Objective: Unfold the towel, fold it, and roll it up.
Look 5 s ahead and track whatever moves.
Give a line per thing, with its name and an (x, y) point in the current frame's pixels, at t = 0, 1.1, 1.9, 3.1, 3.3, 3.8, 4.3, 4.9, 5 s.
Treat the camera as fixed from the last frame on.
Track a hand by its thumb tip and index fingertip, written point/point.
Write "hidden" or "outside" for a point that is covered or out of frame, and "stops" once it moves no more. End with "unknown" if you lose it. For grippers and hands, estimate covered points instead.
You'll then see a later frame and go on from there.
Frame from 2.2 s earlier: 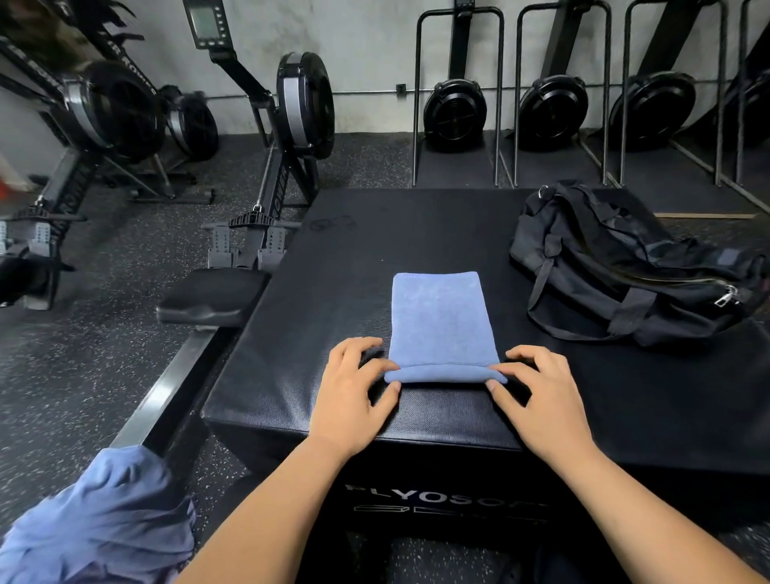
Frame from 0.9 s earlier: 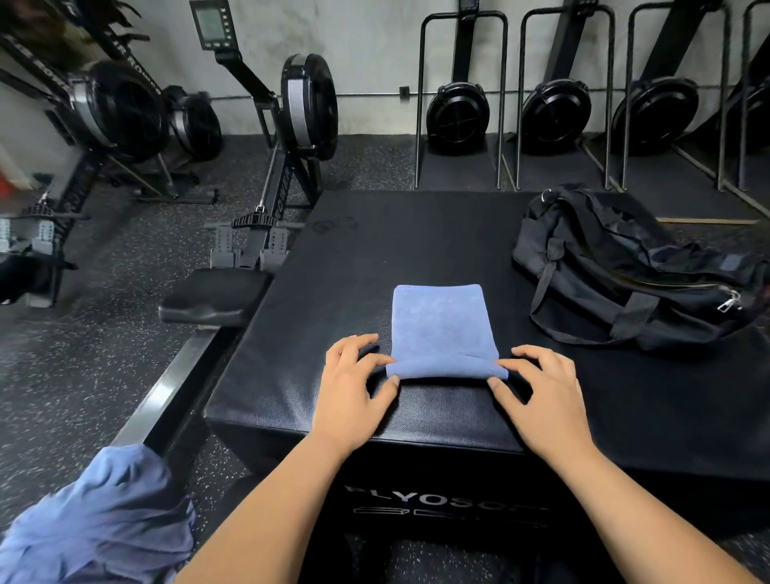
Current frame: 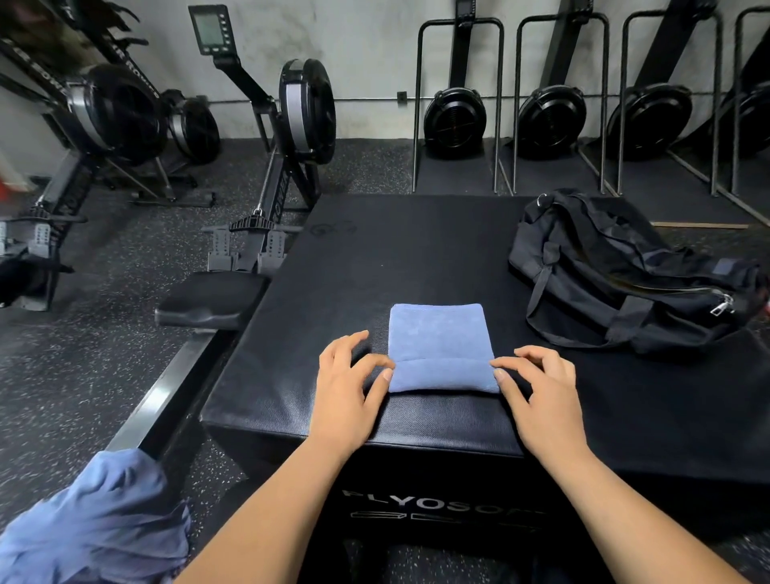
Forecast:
light blue towel: (442, 350) (442, 362) (446, 374) (406, 357) (410, 357) (378, 334) (330, 290) (320, 253) (318, 249)
left hand: (391, 372)/(394, 367) (391, 372)/(391, 357) (393, 373)/(390, 386) (391, 384)/(391, 346) (394, 390)/(396, 352) (350, 358)/(357, 329) (314, 317)/(310, 290) (302, 279)/(300, 260) (301, 280)/(296, 259)
right hand: (500, 376)/(494, 367) (498, 381)/(496, 373) (496, 374)/(497, 385) (432, 377)/(420, 348) (420, 397)/(416, 359) (375, 375)/(374, 335) (324, 323)/(328, 288) (316, 276)/(322, 252) (317, 271)/(323, 247)

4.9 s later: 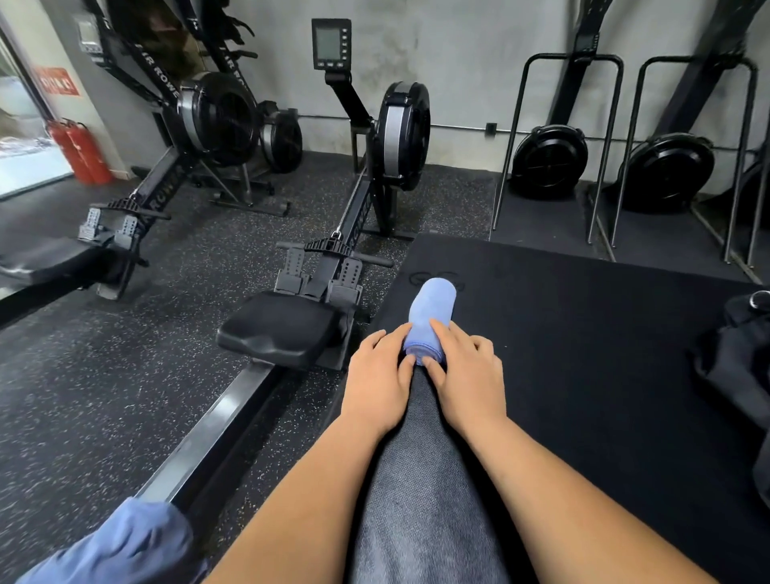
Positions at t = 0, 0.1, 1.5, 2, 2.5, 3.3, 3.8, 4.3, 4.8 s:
light blue towel: (430, 319) (427, 313) (432, 301) stops
left hand: (409, 355)/(407, 327) (406, 356)/(401, 325) (345, 404)/(319, 352) outside/(59, 550) outside outside outside outside outside
right hand: (426, 355)/(437, 322) (428, 347)/(439, 315) (381, 377)/(398, 328) outside/(149, 494) outside outside outside outside outside

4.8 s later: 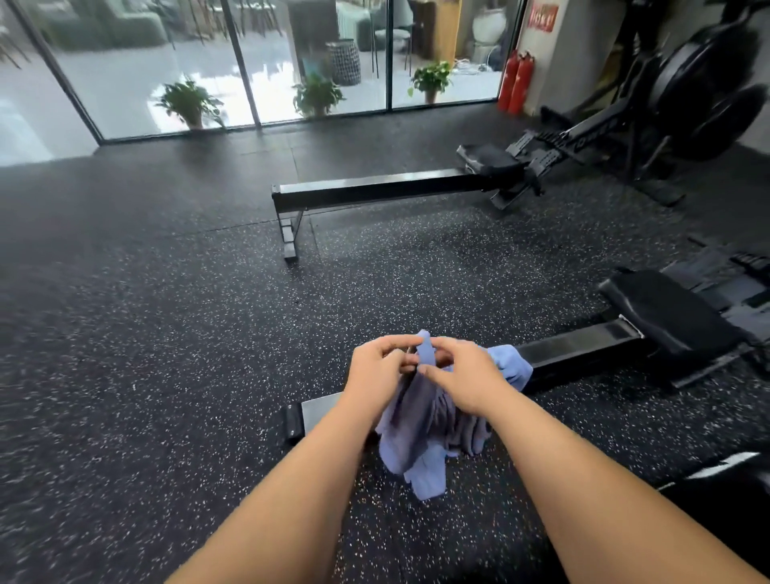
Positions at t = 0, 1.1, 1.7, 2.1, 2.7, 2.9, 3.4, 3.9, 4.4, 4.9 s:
light blue towel: (415, 409) outside outside outside outside outside outside outside outside outside
left hand: (396, 364)/(420, 345) (756, 263)/outside outside outside outside outside outside outside outside outside
right hand: (423, 370)/(419, 347) outside outside outside outside outside outside outside outside outside

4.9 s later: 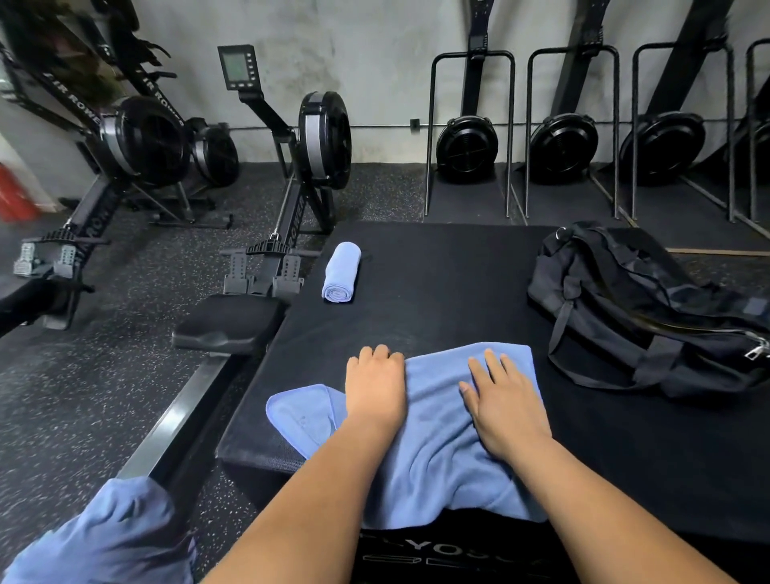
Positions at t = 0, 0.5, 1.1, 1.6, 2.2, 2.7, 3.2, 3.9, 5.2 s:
light blue towel: (433, 434) (435, 431) (440, 407) (443, 399) (446, 405) (446, 405) (433, 399) (438, 404) (456, 397)
left hand: (388, 375)/(398, 364) (398, 382)/(397, 385) (425, 368)/(399, 329) (430, 373)/(418, 349) (403, 481)/(400, 442) (391, 414)/(400, 397) (374, 401)/(376, 381) (398, 442)/(395, 429) (409, 389)/(396, 383)
right hand: (466, 380)/(475, 358) (472, 380)/(489, 356) (474, 354)/(491, 328) (479, 380)/(494, 362) (490, 481)/(499, 461) (520, 439)/(500, 419) (503, 406)/(503, 395) (505, 393)/(509, 394) (532, 434)/(520, 434)

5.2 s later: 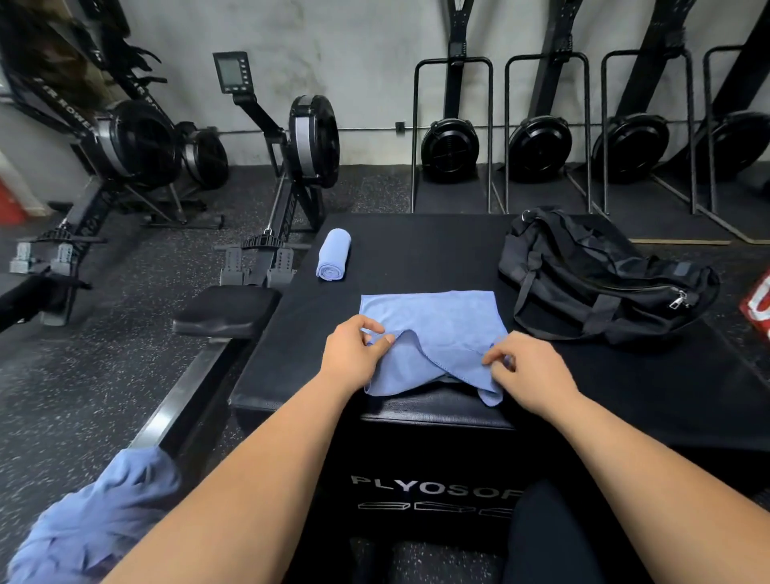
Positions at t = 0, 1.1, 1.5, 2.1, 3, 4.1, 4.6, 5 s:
light blue towel: (433, 343) (433, 366) (437, 360) (434, 364) (433, 364) (452, 271) (466, 252) (465, 252)
left hand: (393, 337)/(382, 334) (371, 354)/(355, 372) (365, 321)/(365, 325) (362, 306)/(361, 311) (362, 312)/(359, 315) (350, 231)/(346, 228) (329, 141)/(324, 142) (331, 151)/(325, 151)
right hand: (495, 370)/(485, 370) (505, 360)/(514, 375) (511, 317)/(502, 319) (492, 310)/(490, 311) (496, 313)/(495, 313) (569, 209)/(565, 204) (620, 115)/(616, 112) (612, 135)/(612, 130)

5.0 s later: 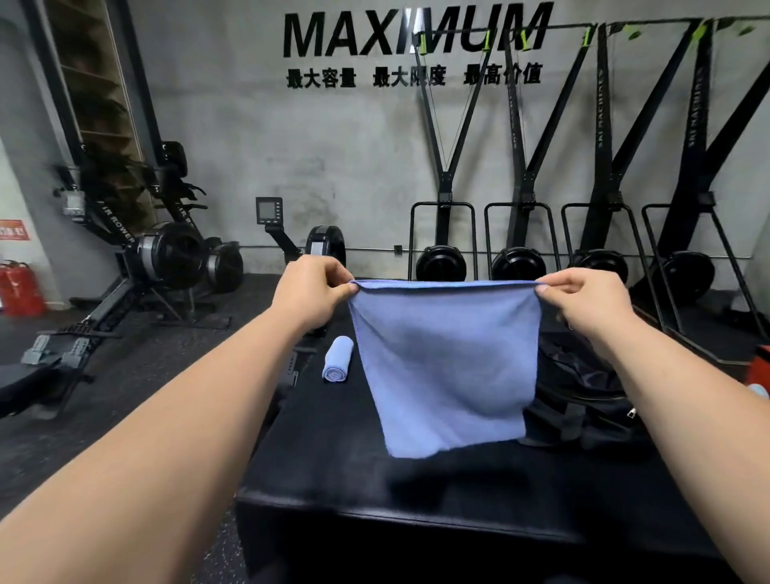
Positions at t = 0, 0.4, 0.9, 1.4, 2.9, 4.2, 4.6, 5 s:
light blue towel: (448, 361) (442, 357) (433, 492) (429, 467) (425, 463) (426, 450) (426, 448) (425, 459)
left hand: (354, 287)/(350, 287) (346, 287)/(346, 292) (350, 379)/(347, 383) (353, 388)/(359, 388) (381, 492)/(383, 455) (357, 488)/(360, 479) (350, 474)/(347, 485) (353, 483)/(331, 505)
right hand: (541, 286)/(540, 283) (550, 296)/(548, 293) (520, 387)/(518, 386) (499, 392)/(497, 392) (476, 490)/(476, 470) (501, 500)/(504, 502) (506, 487)/(505, 481) (511, 492)/(509, 493)

